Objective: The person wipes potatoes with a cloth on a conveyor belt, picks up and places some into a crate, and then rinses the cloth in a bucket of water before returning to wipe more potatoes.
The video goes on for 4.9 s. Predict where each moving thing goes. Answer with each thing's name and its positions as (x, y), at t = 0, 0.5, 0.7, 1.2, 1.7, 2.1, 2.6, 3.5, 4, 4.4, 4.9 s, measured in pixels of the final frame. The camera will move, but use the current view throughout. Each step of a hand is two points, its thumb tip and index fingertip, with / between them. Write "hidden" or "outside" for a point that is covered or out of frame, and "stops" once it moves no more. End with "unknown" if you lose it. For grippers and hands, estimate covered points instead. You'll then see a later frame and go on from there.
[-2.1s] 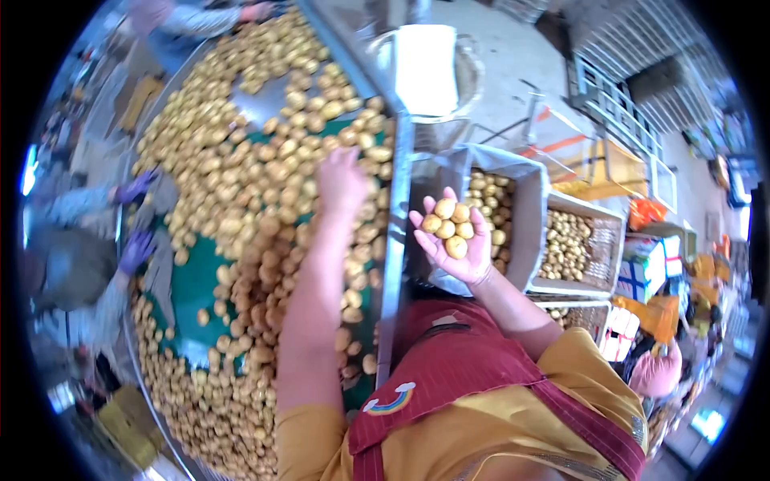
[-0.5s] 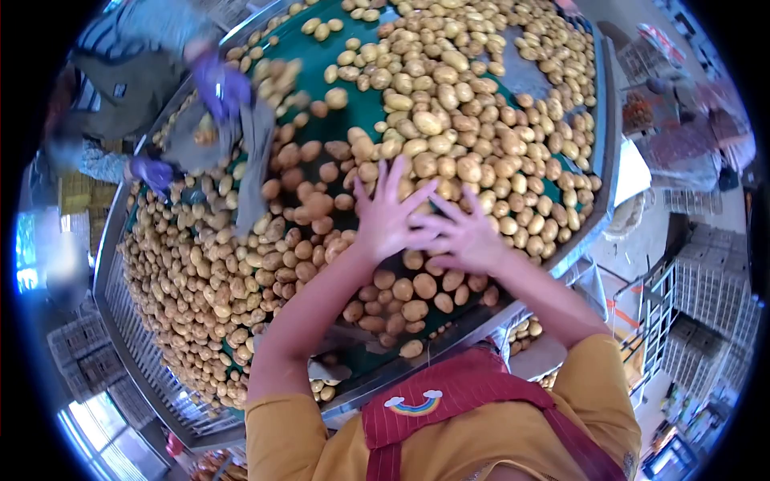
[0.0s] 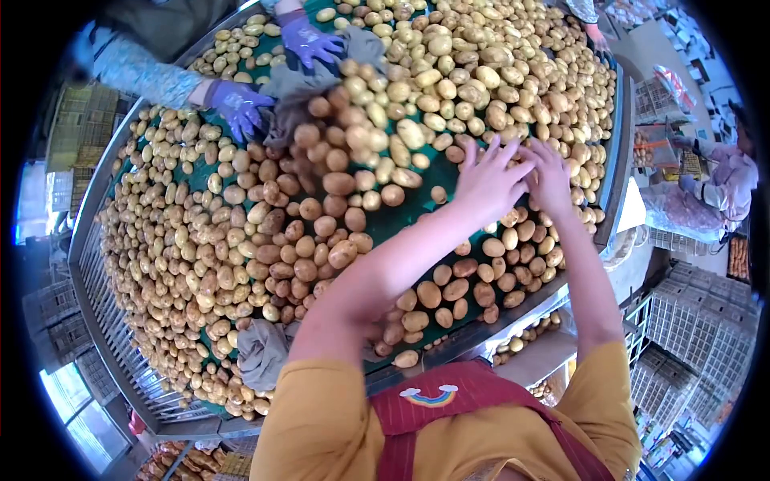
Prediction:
handful of small yellow potatoes: hidden hidden hidden (548, 196) (533, 192) (522, 189) (523, 207) (522, 242) (504, 250) (511, 269) (515, 287)
left hand: (517, 182)/(522, 157) (374, 190)/(382, 171) (391, 189)/(407, 176) (405, 185)/(415, 178) (427, 194)/(427, 189) (456, 173)/(469, 156) (463, 175)/(467, 170) (468, 155)/(469, 143) (501, 264)/(510, 235) (464, 171)/(464, 160) (474, 262)/(481, 248)
right hand: (530, 176)/(522, 152) (459, 187)/(454, 173) (488, 196)/(478, 179) (558, 201)/(555, 183) (511, 196)/(505, 183) (521, 184)/(512, 175) (500, 158)/(498, 155) (552, 221)/(527, 201) (523, 245)/(495, 223) (541, 256)/(526, 242) (545, 275)/(528, 258)

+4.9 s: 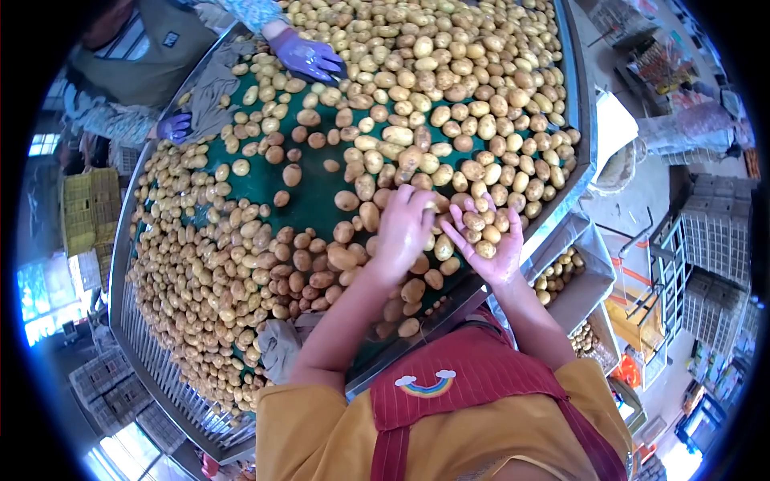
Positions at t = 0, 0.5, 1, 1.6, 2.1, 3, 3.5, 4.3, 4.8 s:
grey wiping cloth: (282, 345) (282, 345) (282, 345) (282, 345) (282, 345) (282, 345) (282, 345) (282, 345) (285, 385)
handful of small yellow potatoes: (485, 227) (485, 237) (488, 239) (603, 284) hidden hidden hidden hidden hidden
left hand: (433, 214)/(434, 198) (342, 165)/(337, 139) (344, 125)/(340, 121) (354, 145)/(354, 137) (546, 299)/(554, 283) (488, 293)/(497, 274) (396, 138)/(381, 120) (526, 317)/(544, 283) (346, 347)/(317, 318)
right hand: (515, 207)/(489, 195) (520, 217)/(494, 205) (524, 221)/(497, 208) (625, 292)/(624, 275) (604, 285)/(589, 274) (633, 272)/(627, 261) (510, 230)/(531, 203) (544, 293)/(539, 273) (572, 315)/(583, 302)

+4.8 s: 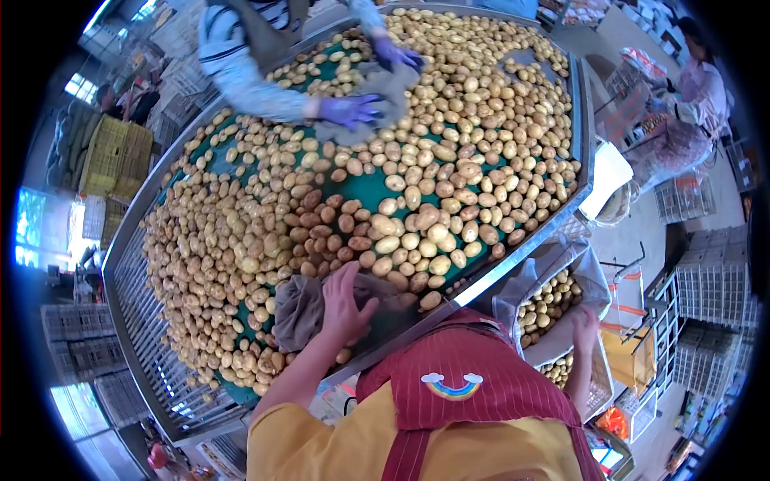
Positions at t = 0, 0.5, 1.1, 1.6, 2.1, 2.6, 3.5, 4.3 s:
grey wiping cloth: (315, 307) (319, 306) (334, 302) (367, 265) (369, 264) (372, 261) (381, 269) (399, 282)
small yellow potato: hidden hidden hidden hidden hidden (366, 199) (394, 207) hidden
left hand: (373, 302)/(356, 263) (311, 332)/(290, 302) (295, 302)/(286, 300) (369, 272)/(348, 248) (381, 269)/(357, 240) (380, 270)/(356, 240) (388, 276)/(371, 264) (407, 298)/(402, 252)
right hand: (573, 318)/(583, 307) (482, 274)/(486, 253) (462, 282)/(467, 260) (390, 224)/(389, 205) (369, 184)/(354, 162) (372, 205)/(365, 192) (398, 213)/(392, 199) (536, 332)/(564, 297)

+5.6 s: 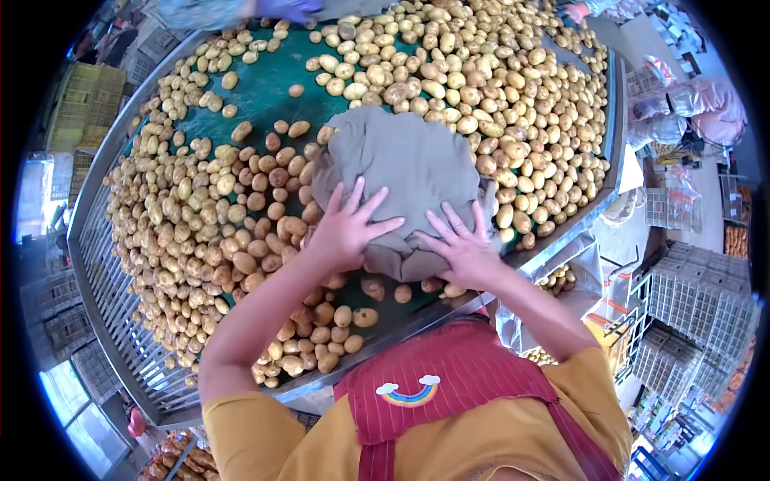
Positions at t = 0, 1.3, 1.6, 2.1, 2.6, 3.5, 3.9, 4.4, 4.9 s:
grey wiping cloth: (401, 183) (448, 92) (447, 142) (515, 150) (518, 83) (254, 273) (290, 245) (431, 107) (417, 232)
left hand: (370, 250)/(404, 215) (414, 119)/(431, 91) (397, 170)/(413, 144) (506, 163)/(524, 138) (508, 107)/(530, 81) (242, 334)/(237, 311) (290, 278)/(282, 252) (410, 139)/(413, 115) (379, 289)/(394, 272)
right hand: (446, 271)/(424, 230) (453, 135)/(452, 108) (457, 200)/(449, 172) (534, 191)/(531, 158) (529, 129)/(534, 111) (313, 323)/(293, 316) (337, 303)/(326, 284) (483, 157)/(480, 145) (451, 267)/(432, 261)

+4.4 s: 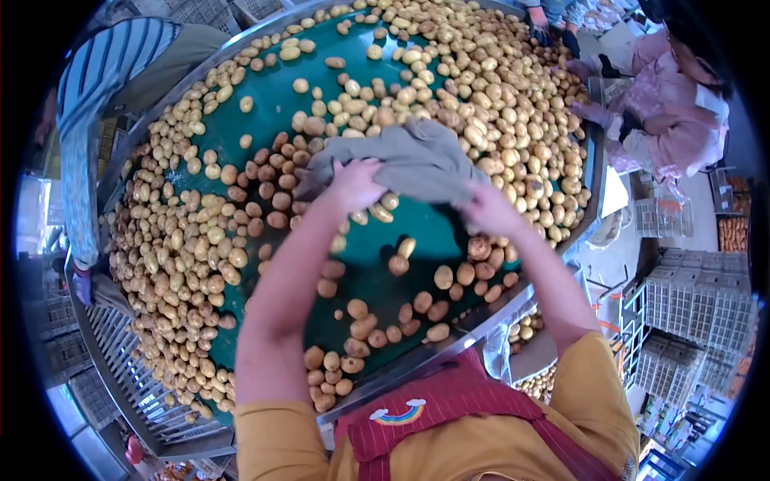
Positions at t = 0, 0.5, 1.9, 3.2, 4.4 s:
grey wiping cloth: (403, 162) (395, 284) (176, 228) (356, 146) (377, 201)
left hand: (385, 194)/(387, 169) (362, 338)/(375, 322) (189, 255)/(174, 241) (352, 194)/(354, 160) (372, 248)/(374, 212)
right hand: (454, 211)/(452, 197) (429, 316)/(410, 311) (210, 196)/(196, 189) (373, 199)/(355, 149) (400, 229)/(389, 205)

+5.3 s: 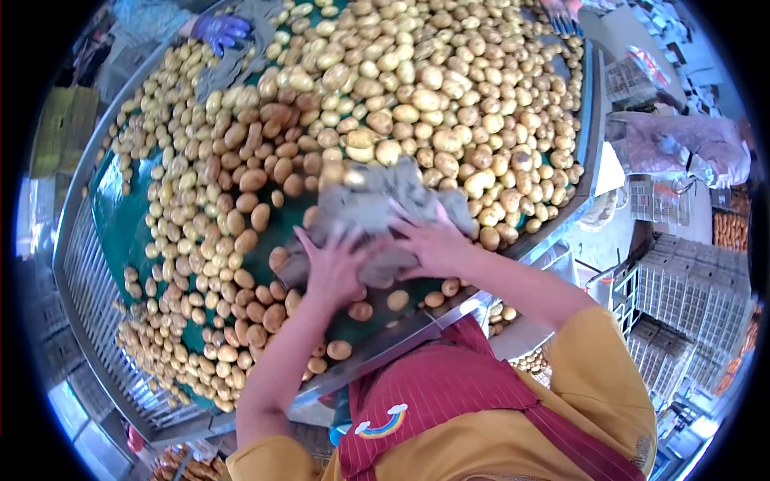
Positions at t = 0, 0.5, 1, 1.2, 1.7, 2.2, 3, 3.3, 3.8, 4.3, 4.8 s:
grey wiping cloth: (375, 222) (382, 251) (423, 138) (411, 100) (404, 76) (423, 110) (420, 108) (474, 180) (454, 91) (462, 125) (439, 189)
left hand: (363, 275)/(382, 239) (317, 287)/(322, 273) (383, 105)/(399, 72) (373, 48)/(399, 23) (367, 56)/(385, 33) (390, 68)/(411, 39) (383, 61)/(393, 44) (425, 247)/(454, 212) (426, 138)/(449, 101) (428, 164)/(457, 135) (388, 251)/(393, 232)
right hand: (405, 274)/(384, 242) (461, 294)/(443, 273) (436, 124)/(437, 80) (422, 73)/(414, 39) (411, 66)/(414, 37) (429, 82)/(419, 61) (428, 75)/(420, 57) (528, 205)/(513, 181) (471, 134)/(460, 92) (468, 182)/(452, 143) (493, 221)/(481, 197)

